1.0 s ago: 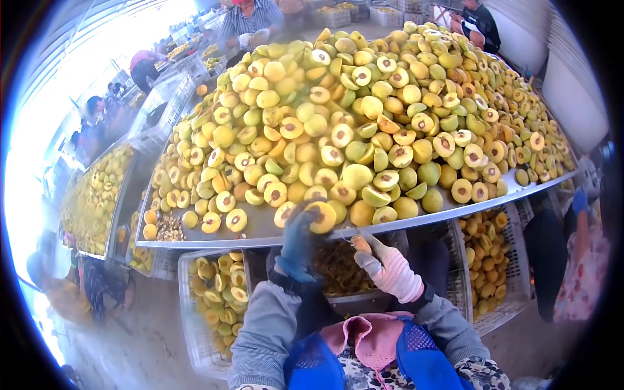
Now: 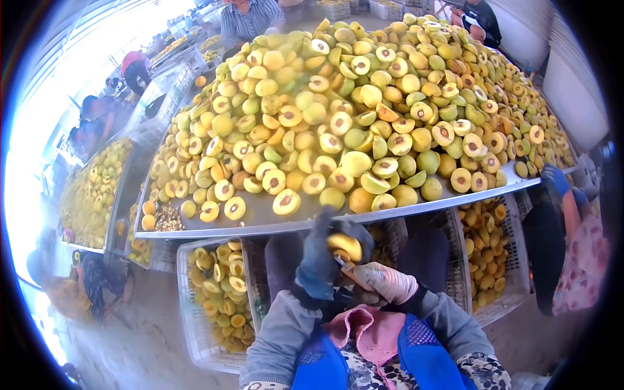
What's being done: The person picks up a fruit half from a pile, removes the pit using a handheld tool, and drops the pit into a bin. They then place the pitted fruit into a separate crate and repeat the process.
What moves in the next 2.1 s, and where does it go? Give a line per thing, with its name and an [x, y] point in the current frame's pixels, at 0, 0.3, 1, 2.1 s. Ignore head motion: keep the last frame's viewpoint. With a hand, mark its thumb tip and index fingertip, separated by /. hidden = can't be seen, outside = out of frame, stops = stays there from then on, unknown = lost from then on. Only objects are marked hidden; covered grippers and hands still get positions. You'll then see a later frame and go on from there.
greenish-yellow peach half: [332, 199] [332, 199] [321, 206] [354, 251]
pitting tool with wooden handle: [348, 268] [372, 255] [363, 233] [369, 253]
left hand: [317, 212]/[351, 228] [240, 243]/[226, 235] [335, 215]/[320, 189] [370, 243]/[369, 238]
right hand: [353, 269]/[353, 290] [370, 262]/[375, 252] [362, 247]/[362, 220] [370, 263]/[373, 257]

